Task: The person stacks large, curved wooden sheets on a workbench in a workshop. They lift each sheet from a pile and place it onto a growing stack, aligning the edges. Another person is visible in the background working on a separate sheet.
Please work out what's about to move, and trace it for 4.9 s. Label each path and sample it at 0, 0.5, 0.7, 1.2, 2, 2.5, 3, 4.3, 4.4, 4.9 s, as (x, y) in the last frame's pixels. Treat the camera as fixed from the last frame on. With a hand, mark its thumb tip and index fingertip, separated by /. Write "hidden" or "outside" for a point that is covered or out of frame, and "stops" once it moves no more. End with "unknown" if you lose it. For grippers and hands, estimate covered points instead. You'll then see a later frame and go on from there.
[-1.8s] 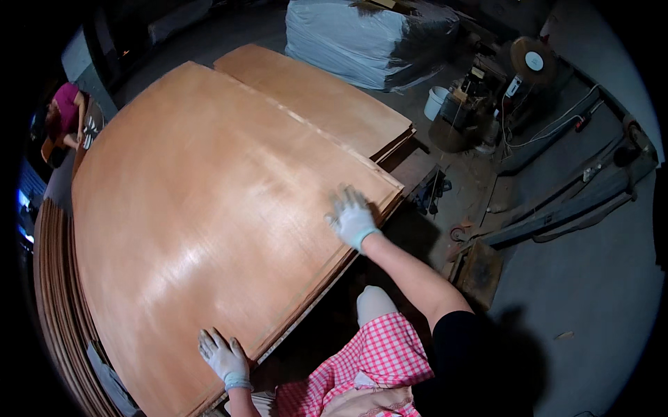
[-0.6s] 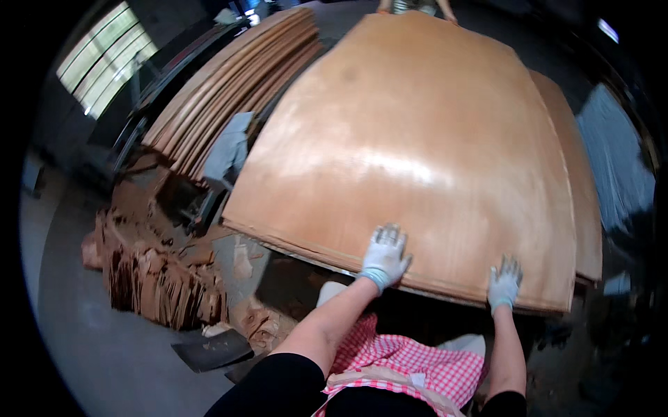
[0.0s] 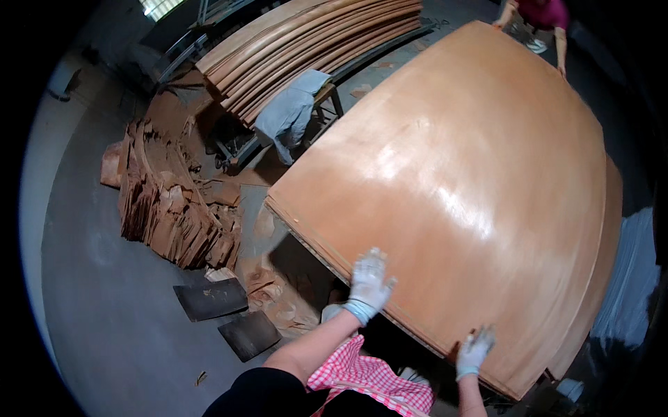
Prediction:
bundle of large thin wood veneer sheets: (475, 182) (475, 182) (475, 182) (475, 182) (393, 135) (398, 139) (423, 147) (436, 161) (434, 161) (409, 146)
left hand: (392, 278)/(378, 253) (331, 227)/(314, 210) (329, 231)/(313, 213) (285, 203)/(280, 199) (299, 217)/(298, 217) (293, 212)/(289, 220) (293, 208)/(287, 217) (299, 222)/(296, 230) (300, 223)/(300, 229) (287, 225)/(289, 239)
right hand: (469, 335)/(485, 324) (353, 265)/(359, 246) (355, 269)/(361, 250) (355, 267)/(360, 248) (296, 245)/(316, 216) (300, 266)/(309, 259) (362, 284)/(348, 284) (411, 317)/(408, 320) (412, 316)/(408, 319) (352, 268)/(347, 277)

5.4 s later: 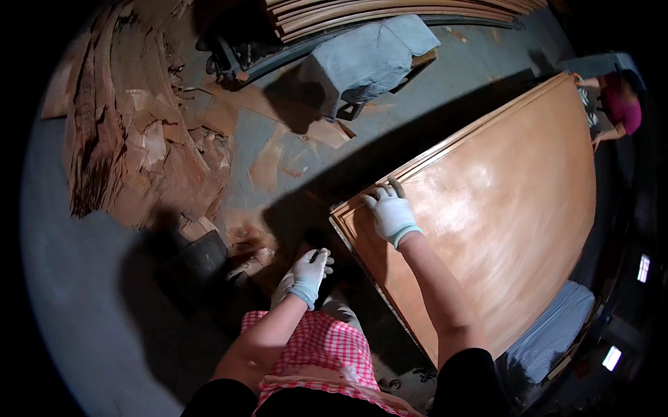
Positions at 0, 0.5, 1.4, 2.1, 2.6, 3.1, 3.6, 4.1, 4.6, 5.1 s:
left hand: (326, 250)/(328, 253) (365, 250)/(351, 233) (359, 247)/(341, 229) (366, 242)/(357, 243) (361, 240)/(355, 247) (348, 252)/(337, 239) (351, 249)/(336, 229) (357, 254)/(338, 229) (368, 238)/(359, 244) (359, 229)/(355, 236)
right hand: (378, 209)/(367, 197) (387, 219)/(382, 212) (384, 214)/(376, 202) (383, 215)/(379, 210) (366, 212)/(368, 205) (371, 221)/(364, 204) (372, 224)/(370, 206) (376, 227)/(371, 208) (367, 229)/(372, 213) (357, 220)/(364, 206)

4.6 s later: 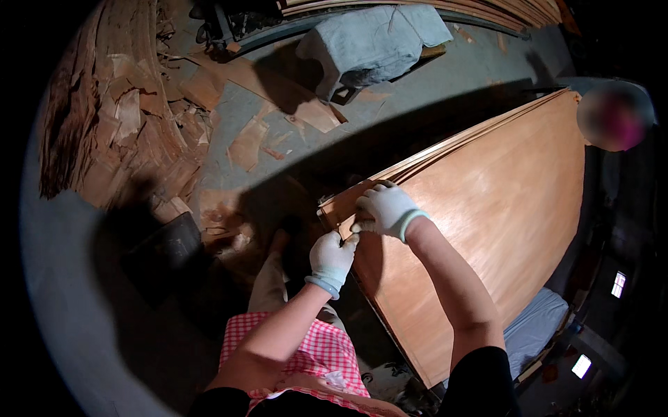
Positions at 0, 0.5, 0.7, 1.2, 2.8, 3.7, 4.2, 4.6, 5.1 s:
bundle of large thin wood veneer sheets: (491, 214) (497, 210) (503, 210) (499, 214) (492, 204) (500, 200) (497, 207) (497, 210) (499, 216)
left hand: (358, 236)/(347, 242) (347, 225)/(341, 231) (344, 222)/(337, 230) (354, 241)/(335, 234) (355, 241)/(342, 240) (342, 222)/(338, 229) (343, 229)/(327, 221) (348, 247)/(314, 216) (356, 234)/(344, 229)
right hand: (359, 226)/(364, 209) (347, 216)/(354, 201) (346, 217)/(351, 196) (369, 218)/(371, 197) (362, 225)/(370, 209) (345, 213)/(358, 202) (354, 198)/(352, 165) (368, 214)/(369, 195) (364, 192)/(360, 176)

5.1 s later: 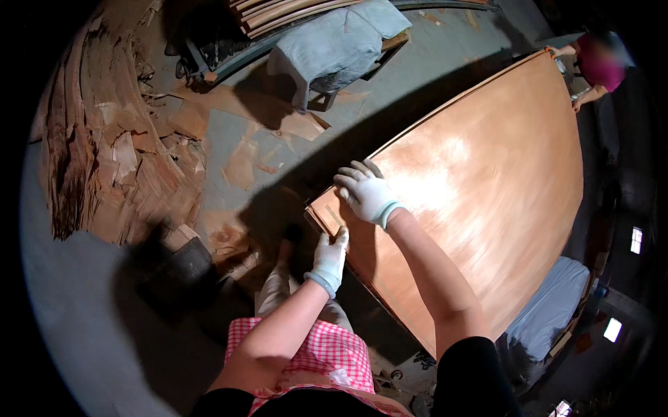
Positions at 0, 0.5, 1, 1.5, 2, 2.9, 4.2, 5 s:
bundle of large thin wood veneer sheets: (485, 188) (484, 193) (494, 233) (498, 257) (498, 257) (509, 240) (524, 232) (527, 260)
left hand: (346, 230)/(337, 229) (345, 229)/(337, 228) (353, 234)/(343, 230) (317, 192)/(320, 197) (329, 183)/(323, 186) (308, 194)/(302, 193) (337, 210)/(329, 204) (339, 167)/(332, 161)
right hand: (344, 189)/(338, 174) (379, 182)/(377, 168) (394, 325)/(384, 322) (421, 353)/(421, 337) (424, 351)/(416, 340) (438, 366)/(435, 354) (458, 366)/(452, 358) (457, 366)/(455, 362)

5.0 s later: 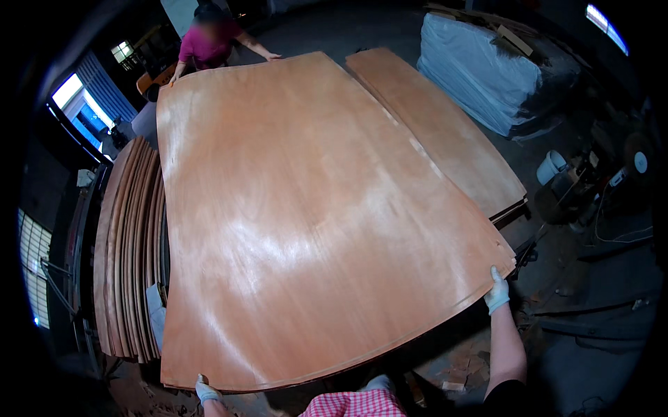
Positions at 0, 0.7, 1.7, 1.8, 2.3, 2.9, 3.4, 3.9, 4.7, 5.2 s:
bundle of large thin wood veneer sheets: (303, 193) (269, 208) (226, 231) (233, 229) (288, 205) (276, 204) (274, 192) (143, 251) (70, 288) (61, 280)
left hand: (197, 371)/(202, 369) (209, 368)/(214, 364) (222, 375)/(223, 373) (227, 375)/(229, 372) (337, 378)/(329, 360) (296, 364)/(294, 362) (245, 368)/(249, 364) (141, 356)/(145, 355) (93, 344)/(88, 338) (118, 346)/(114, 344)
right hand: (491, 267)/(491, 262) (451, 275)/(458, 271) (346, 342)/(360, 327) (367, 328)/(382, 304) (378, 335)/(385, 312) (396, 319)/(410, 311) (327, 345)/(346, 341) (176, 350)/(185, 350) (110, 344)/(117, 350) (154, 353)/(162, 356)

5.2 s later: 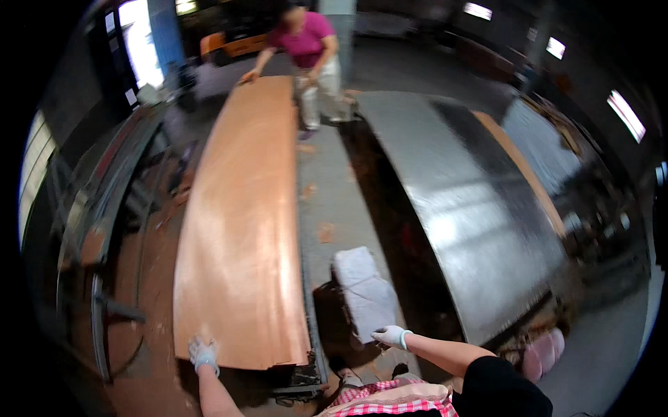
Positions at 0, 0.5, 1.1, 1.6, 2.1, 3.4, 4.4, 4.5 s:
left hand: (213, 343)/(195, 338) (332, 331)/(324, 322) (425, 324)/(423, 322) (472, 305)/(464, 306) (474, 343)/(466, 345) (494, 308)/(489, 311) (523, 282)/(523, 284) (524, 282)/(522, 284)
right hand: (368, 337)/(370, 339) (433, 375)/(428, 373) (507, 376)/(501, 376) (529, 335)/(526, 333) (540, 299)/(533, 299) (548, 297)/(542, 298) (564, 282)/(561, 286) (564, 277)/(560, 280)

